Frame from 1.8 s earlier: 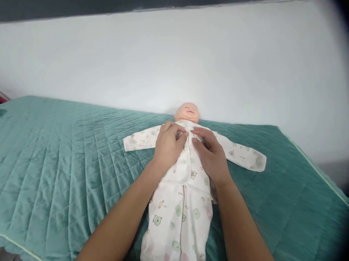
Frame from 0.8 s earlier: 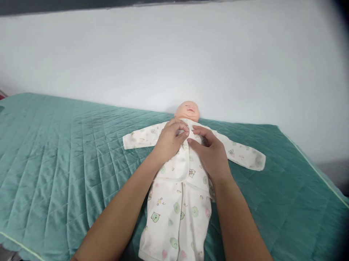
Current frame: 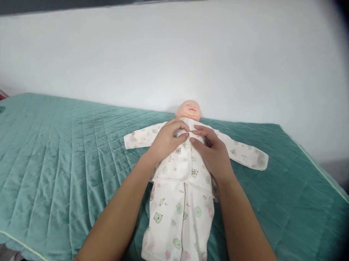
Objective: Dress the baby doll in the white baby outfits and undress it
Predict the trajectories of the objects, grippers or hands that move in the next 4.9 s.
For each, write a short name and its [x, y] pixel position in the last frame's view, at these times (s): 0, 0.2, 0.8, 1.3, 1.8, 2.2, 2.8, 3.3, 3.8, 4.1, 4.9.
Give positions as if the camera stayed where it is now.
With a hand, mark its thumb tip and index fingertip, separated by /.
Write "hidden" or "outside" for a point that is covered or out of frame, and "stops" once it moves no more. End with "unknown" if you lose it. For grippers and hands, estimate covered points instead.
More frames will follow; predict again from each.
left hand: [186, 133]/[191, 133] [187, 134]/[190, 135] [186, 134]/[191, 134] [185, 133]/[193, 128] [188, 147]/[188, 147] [186, 146]/[183, 149] [190, 149]/[190, 149] [191, 147]/[190, 151] [190, 147]/[189, 150] [187, 150]/[189, 151] [188, 148]/[189, 152]
right hand: [191, 139]/[193, 134] [191, 139]/[193, 134] [198, 134]/[197, 143] [194, 137]/[189, 132] [192, 152]/[195, 149] [187, 152]/[190, 153] [192, 147]/[194, 152] [195, 150]/[196, 147] [190, 154]/[192, 149] stops

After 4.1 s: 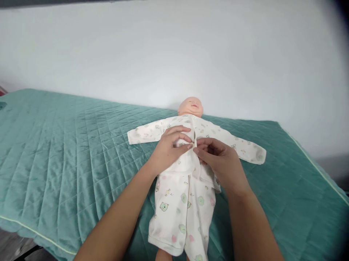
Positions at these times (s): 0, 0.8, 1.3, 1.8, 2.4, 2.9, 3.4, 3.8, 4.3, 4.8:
left hand: [191, 144]/[193, 145] [191, 143]/[192, 146] [192, 143]/[192, 146] [191, 143]/[194, 147] [189, 145]/[193, 147] [190, 145]/[194, 138] [184, 143]/[193, 143] [193, 141]/[200, 126] [195, 137]/[200, 123] [197, 133]/[199, 117]
right hand: [194, 147]/[195, 144] [195, 146]/[197, 142] [192, 148]/[195, 144] [190, 149]/[194, 145] [190, 150]/[193, 144] [200, 142]/[197, 140] [211, 140]/[211, 136] [196, 142]/[196, 127] stops

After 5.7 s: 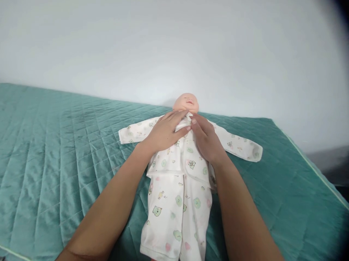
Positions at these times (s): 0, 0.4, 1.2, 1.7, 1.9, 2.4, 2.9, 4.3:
white patterned baby shirt: [184, 144] [185, 144] [184, 137] [185, 137] [185, 137] [185, 137] [184, 137] [184, 139]
left hand: [189, 127]/[191, 112] [189, 124]/[192, 113] [128, 141]/[127, 130] [127, 139]/[129, 126] [127, 138]/[129, 124] [123, 137]/[123, 121] [118, 135]/[117, 120] [117, 134]/[122, 126]
right hand: [192, 119]/[185, 116] [197, 120]/[190, 116] [240, 160]/[252, 151] [240, 160]/[248, 151] [242, 160]/[250, 151] [242, 155]/[249, 147] [249, 155]/[257, 147] [252, 155]/[271, 141]

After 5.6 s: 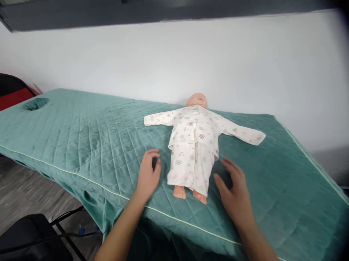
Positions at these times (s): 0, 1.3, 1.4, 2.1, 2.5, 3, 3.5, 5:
left hand: [158, 160]/[160, 155] [167, 185]/[171, 184] [166, 186]/[171, 184] [166, 186]/[169, 186] [180, 203]/[191, 194] [190, 188]/[193, 182] [187, 194]/[190, 195] [185, 196]/[186, 187]
right hand: [216, 173]/[221, 161] [192, 182]/[190, 182] [193, 185]/[192, 185] [203, 195]/[205, 184] [200, 193]/[205, 180] [206, 197]/[206, 197] [211, 201]/[211, 200] [213, 202]/[214, 198]

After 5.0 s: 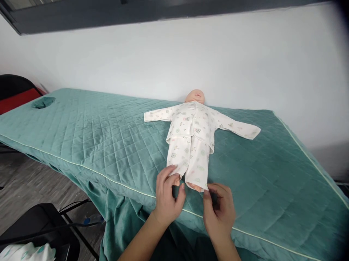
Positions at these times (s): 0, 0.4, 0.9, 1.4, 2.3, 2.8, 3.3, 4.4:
left hand: [180, 184]/[180, 176] [178, 180]/[175, 172] [177, 180]/[176, 174] [176, 181]/[177, 175] [170, 177]/[164, 167] [177, 123]/[177, 122] [182, 121]/[180, 115] [169, 137]/[170, 136]
right hand: [206, 190]/[206, 186] [206, 190]/[207, 185] [210, 193]/[207, 186] [208, 193]/[201, 184] [219, 180]/[222, 174] [211, 124]/[210, 128] [211, 124]/[209, 120] [214, 141]/[221, 130]

